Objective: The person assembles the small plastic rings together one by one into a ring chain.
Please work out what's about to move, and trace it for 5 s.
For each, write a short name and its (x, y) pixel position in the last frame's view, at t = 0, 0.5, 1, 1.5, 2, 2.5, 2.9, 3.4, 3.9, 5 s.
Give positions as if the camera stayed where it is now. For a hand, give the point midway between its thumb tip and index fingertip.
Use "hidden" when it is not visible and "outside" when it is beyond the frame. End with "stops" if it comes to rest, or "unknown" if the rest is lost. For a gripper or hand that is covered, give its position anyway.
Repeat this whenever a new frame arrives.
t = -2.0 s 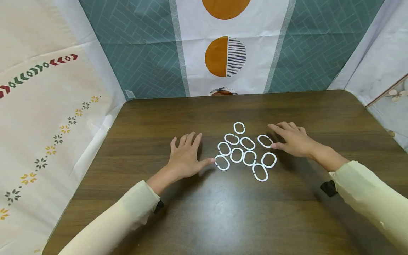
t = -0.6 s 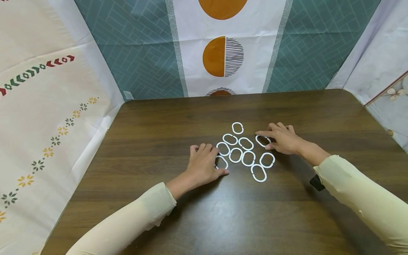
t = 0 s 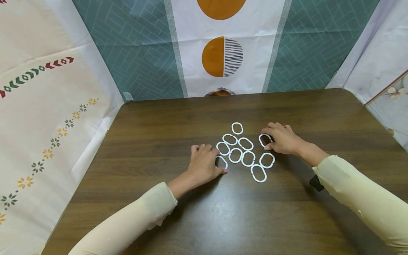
white plastic ring: (221, 163) (220, 163) (217, 158) (220, 152) (223, 147) (225, 144) (226, 143) (229, 143) (227, 143) (226, 149)
white plastic ring: (265, 140) (268, 142) (265, 138) (256, 138) (247, 137) (238, 143) (235, 141) (228, 148) (229, 148) (230, 141)
left hand: (221, 165) (220, 165) (219, 160) (220, 151) (222, 144) (223, 142) (224, 140) (227, 142) (226, 142) (224, 144)
right hand: (261, 141) (264, 142) (261, 138) (253, 138) (244, 137) (235, 143) (234, 141) (230, 144) (233, 145) (235, 138)

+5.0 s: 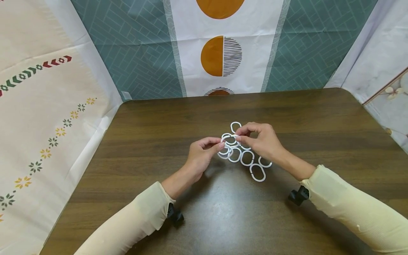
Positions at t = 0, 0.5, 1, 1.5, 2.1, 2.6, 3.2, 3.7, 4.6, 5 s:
white plastic ring: (265, 161) (265, 161) (265, 161) (265, 161) (266, 160) (268, 159) (261, 145) (251, 132) (234, 136) (233, 137)
left hand: (223, 143) (215, 140) (215, 139) (215, 138) (215, 139) (215, 139) (215, 140) (218, 140) (222, 141) (221, 139)
right hand: (234, 138) (250, 138) (263, 143) (262, 156) (261, 161) (262, 160) (258, 145) (248, 132) (230, 136) (229, 137)

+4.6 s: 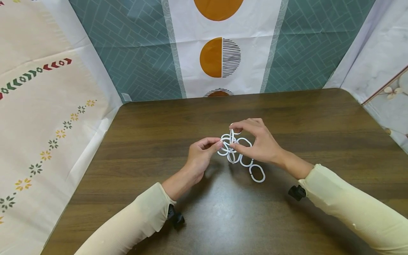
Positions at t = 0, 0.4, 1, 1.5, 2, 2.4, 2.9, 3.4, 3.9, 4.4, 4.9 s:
white plastic ring: (230, 154) (228, 151) (225, 152) (221, 151) (225, 154) (221, 155) (216, 154) (218, 156) stops
white plastic ring: (227, 145) (227, 144) (227, 144) (224, 144) (227, 145) (224, 145) (218, 147) stops
white plastic ring: (232, 137) (231, 138) (229, 140) (229, 137) (228, 137) (226, 135) (222, 138) stops
white plastic ring: (244, 145) (244, 145) (244, 145) (244, 145) (244, 145) (244, 145) (244, 145) (244, 145) (246, 145) (247, 142) (245, 135)
left hand: (221, 142) (220, 140) (224, 146) (224, 144) (223, 144) (220, 142) (214, 139) stops
right hand: (229, 137) (228, 138) (226, 139) (226, 137) (226, 137) (230, 134) (247, 136) (243, 143) (242, 145) (243, 144) (241, 136)

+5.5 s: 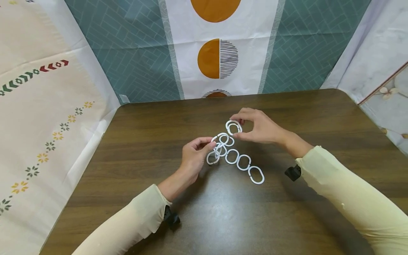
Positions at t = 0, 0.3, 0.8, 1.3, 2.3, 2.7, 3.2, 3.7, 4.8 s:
white plastic ring: (213, 158) (214, 158) (214, 159) (214, 160) (216, 160) (215, 164) (220, 165) stops
white plastic ring: (220, 140) (221, 142) (221, 144) (219, 146) (219, 146) (220, 148) (219, 148) stops
white plastic ring: (233, 128) (225, 135) (224, 137) (225, 138) (224, 135) (221, 136) (217, 135) stops
right hand: (230, 129) (222, 136) (221, 139) (222, 140) (220, 136) (218, 138) (225, 134) (236, 127) (231, 129)

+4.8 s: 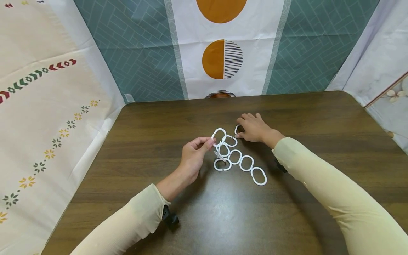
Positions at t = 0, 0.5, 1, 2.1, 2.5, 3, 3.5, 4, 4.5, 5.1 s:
white plastic ring: (222, 164) (222, 164) (222, 164) (222, 164) (223, 167) (223, 170) (221, 173) stops
white plastic ring: (222, 156) (222, 156) (222, 156) (223, 157) (223, 158) (228, 160) (223, 164) (220, 166) stops
white plastic ring: (219, 149) (220, 150) (220, 150) (221, 151) (223, 153) (229, 155) (225, 154) stops
white plastic ring: (219, 137) (220, 137) (221, 137) (224, 140) (226, 143) (222, 149) stops
white plastic ring: (240, 130) (243, 130) (243, 127) (217, 136) (219, 138) (223, 134) (219, 140) (218, 136) stops
right hand: (234, 130) (238, 129) (238, 127) (214, 138) (216, 139) (218, 136) (214, 142) (234, 138) (253, 162) (256, 178)

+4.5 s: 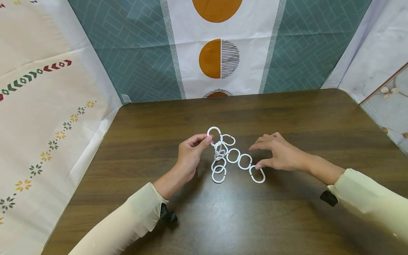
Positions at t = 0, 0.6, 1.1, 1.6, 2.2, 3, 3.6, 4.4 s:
white plastic ring: (214, 135) (214, 135) (214, 136) (214, 136) (215, 137) (218, 137) (218, 139) (222, 141)
white plastic ring: (257, 174) (257, 175) (255, 175) (254, 162) (242, 137) (231, 136) (229, 139) (225, 141)
right hand: (251, 160) (254, 176) (253, 176) (252, 163) (241, 138) (230, 138) (228, 141) (223, 144)

